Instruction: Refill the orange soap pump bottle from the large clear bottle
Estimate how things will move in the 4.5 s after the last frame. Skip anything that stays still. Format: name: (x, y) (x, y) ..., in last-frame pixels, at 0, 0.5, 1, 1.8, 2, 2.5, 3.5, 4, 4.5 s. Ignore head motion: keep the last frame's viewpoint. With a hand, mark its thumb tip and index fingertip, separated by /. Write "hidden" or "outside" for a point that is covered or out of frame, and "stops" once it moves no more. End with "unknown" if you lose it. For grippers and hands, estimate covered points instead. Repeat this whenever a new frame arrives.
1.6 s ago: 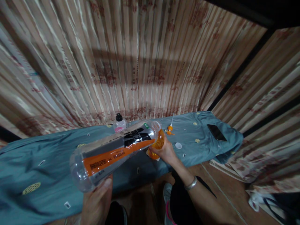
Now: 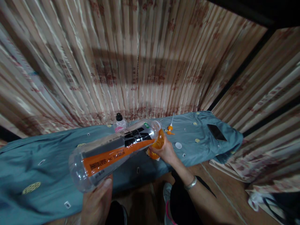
left hand: (115, 167)/(105, 162) (113, 168)/(104, 165) (117, 168)/(106, 167) (113, 171)/(104, 166) (113, 169)/(104, 167) (116, 171)/(106, 176) (116, 169)/(104, 162) (110, 167)/(101, 157) (111, 169)/(103, 160)

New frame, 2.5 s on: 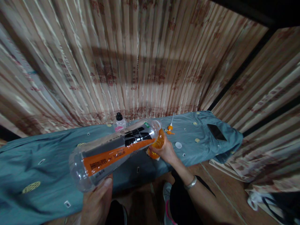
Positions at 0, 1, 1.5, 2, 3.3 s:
left hand: (116, 170)/(106, 175) (116, 168)/(104, 161) (110, 167)/(101, 156) (111, 168)/(103, 159) (107, 175)/(105, 178)

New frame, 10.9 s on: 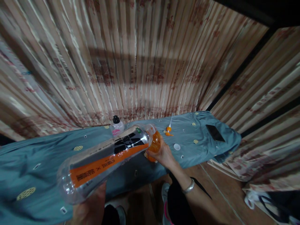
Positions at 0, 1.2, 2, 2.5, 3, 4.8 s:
large clear bottle with orange and black label: (107, 161) (123, 156) (126, 156) (111, 148) (113, 151) (110, 154)
left hand: (105, 173)/(92, 155) (100, 180)/(107, 161) (123, 185)/(127, 167) (114, 159)/(111, 156) (120, 162)/(109, 155) (156, 149)/(151, 140)

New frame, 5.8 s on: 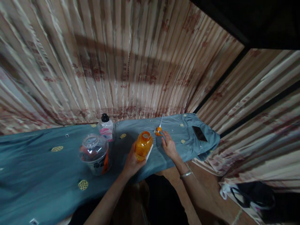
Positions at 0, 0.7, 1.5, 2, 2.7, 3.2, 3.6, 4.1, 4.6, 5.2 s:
orange pump head with tube: (159, 129) (163, 128) (239, 123) (227, 115) (151, 127) (151, 129) stops
left hand: (144, 159)/(141, 143) (144, 159)/(141, 146) (146, 158)/(143, 147) (147, 154)/(143, 145) stops
right hand: (162, 139)/(160, 131) (160, 128)/(158, 126) (240, 125)/(223, 116) (225, 116)/(212, 113) (142, 138)/(143, 135) (141, 139)/(145, 134) (143, 139)/(144, 133) (142, 141)/(144, 131) (143, 143)/(141, 134) (141, 141)/(140, 136)

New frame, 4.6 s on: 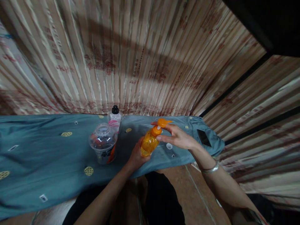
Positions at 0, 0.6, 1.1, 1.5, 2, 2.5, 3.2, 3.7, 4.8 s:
right hand: (152, 138)/(149, 130) (150, 136)/(148, 131) (150, 135)/(150, 134) (148, 134)/(151, 132) (149, 132)/(153, 126) (149, 133)/(153, 127) (152, 134)/(152, 129) (152, 132)/(151, 129) (160, 137)/(161, 139)

